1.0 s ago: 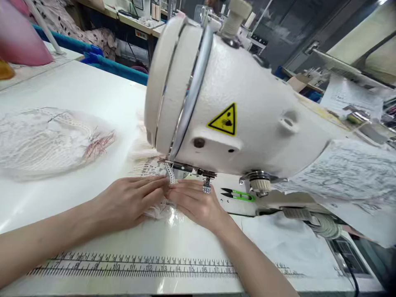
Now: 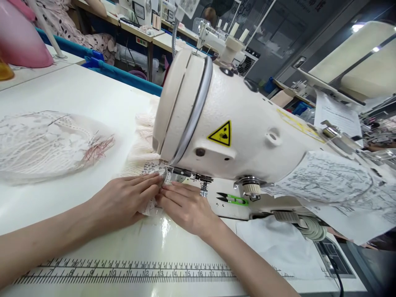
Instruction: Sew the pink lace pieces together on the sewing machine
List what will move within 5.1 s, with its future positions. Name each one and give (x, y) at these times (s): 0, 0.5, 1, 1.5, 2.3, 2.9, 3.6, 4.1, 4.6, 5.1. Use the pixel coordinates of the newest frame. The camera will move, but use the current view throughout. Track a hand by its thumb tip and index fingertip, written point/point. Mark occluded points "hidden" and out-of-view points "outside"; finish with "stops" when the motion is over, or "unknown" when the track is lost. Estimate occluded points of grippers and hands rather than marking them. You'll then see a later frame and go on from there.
pale pink lace piece: (147, 172) (145, 168) (146, 169) (147, 167) (149, 169) (146, 163) stops
left hand: (141, 201)/(160, 188) (139, 194)/(158, 183) (148, 193)/(165, 179) (152, 194)/(166, 182) (154, 191)/(164, 188) (151, 187)/(161, 185) (154, 188)/(165, 180) (156, 190)/(165, 177) (158, 190)/(169, 177) (148, 190)/(167, 183)
right hand: (164, 198)/(157, 201) (164, 191)/(158, 197) (168, 188)/(161, 192) (175, 187)/(167, 187) (177, 186)/(168, 184) (167, 185)/(161, 189) (168, 186)/(164, 192) (172, 185)/(166, 188) (177, 183)/(172, 182) (176, 184)/(167, 184)

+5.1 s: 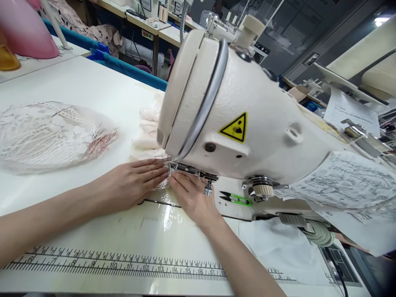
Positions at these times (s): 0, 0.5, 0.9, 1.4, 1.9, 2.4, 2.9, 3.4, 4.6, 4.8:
left hand: (151, 185)/(170, 179) (148, 181)/(169, 175) (150, 182)/(170, 177) (151, 182)/(168, 173) (161, 186)/(169, 175) (162, 187)/(171, 175) (162, 186)/(171, 174) stops
right hand: (179, 181)/(170, 180) (173, 181)/(164, 184) (161, 190)/(164, 187) (164, 188)/(166, 184) (169, 186)/(169, 181) (184, 184)/(171, 179) (185, 184)/(171, 181) (189, 186)/(174, 177) (187, 184)/(172, 179) (188, 186)/(174, 181)

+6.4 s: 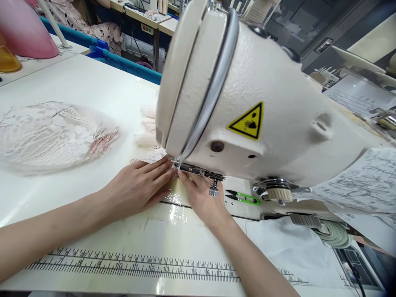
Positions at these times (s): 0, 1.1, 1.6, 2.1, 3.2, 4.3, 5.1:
pale pink lace piece: (152, 154) (153, 154) (154, 152) (152, 121) stops
pale pink lace piece: (53, 136) (53, 136) (53, 136) (53, 136) (142, 205) (153, 189) (153, 187)
left hand: (172, 187)/(175, 171) (169, 185)/(171, 173) (171, 187)/(170, 171) (164, 133)/(176, 129) (147, 232)/(159, 217) (165, 186)/(176, 171) (164, 186)/(177, 171)
right hand: (191, 180)/(177, 171) (187, 182)/(175, 171) (196, 179)/(183, 170) (200, 177)/(188, 173) (194, 178)/(180, 170) (190, 185)/(174, 179) (188, 186)/(172, 178)

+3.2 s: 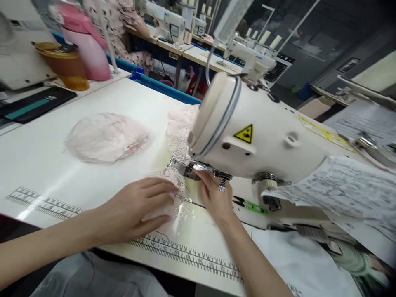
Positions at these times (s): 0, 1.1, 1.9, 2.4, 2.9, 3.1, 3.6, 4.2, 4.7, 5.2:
pale pink lace piece: (164, 194) (171, 185) (170, 184) (166, 177) (176, 174) (176, 171) (177, 172) (177, 171) (178, 170) (177, 168)
left hand: (169, 213)/(177, 206) (182, 182)/(190, 172) (181, 183)/(191, 173) (146, 207)/(158, 207) unknown
right hand: (206, 180)/(194, 172) (201, 186)/(188, 180) (199, 188)/(186, 179) (199, 189)/(183, 185) (188, 187)/(182, 184) (190, 186)/(185, 180) (189, 186)/(184, 188) (190, 185)/(183, 187) (197, 182)/(191, 182) (193, 182)/(186, 181)

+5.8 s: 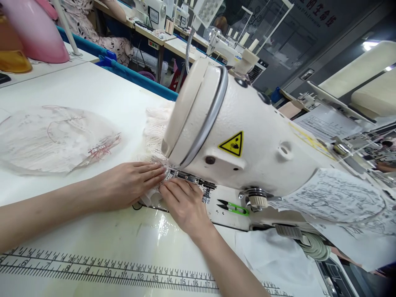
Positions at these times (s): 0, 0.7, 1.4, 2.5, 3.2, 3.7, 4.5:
left hand: (147, 185)/(166, 178) (154, 192)/(164, 176) (156, 192)/(168, 180) (152, 186)/(163, 182) (155, 191)/(143, 198) (149, 198)/(170, 183) (147, 196)/(168, 181)
right hand: (169, 188)/(162, 188) (175, 189)/(166, 188) (178, 186)/(171, 184) (173, 186)/(167, 190) (157, 200)/(156, 204) (157, 200)/(151, 205) (160, 200)/(154, 206)

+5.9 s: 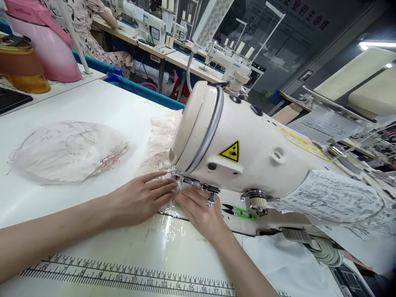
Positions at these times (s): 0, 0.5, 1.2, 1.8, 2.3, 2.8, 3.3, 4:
pale pink lace piece: (161, 167) (159, 167) (157, 164) (156, 161) (157, 159) (157, 158) (158, 158) (160, 156)
left hand: (165, 203)/(176, 193) (157, 193)/(166, 192) (162, 193)/(170, 186) (163, 196)/(174, 182) (162, 192)/(174, 182) (161, 192)/(174, 183) (163, 192)/(174, 180) (167, 193)/(168, 181)
right hand: (182, 195)/(177, 198) (169, 205)/(166, 201) (172, 201)/(170, 193) (176, 198)/(172, 186) (178, 195)/(174, 183) (176, 195)/(175, 185) (173, 197)/(173, 185) (180, 192)/(179, 185)

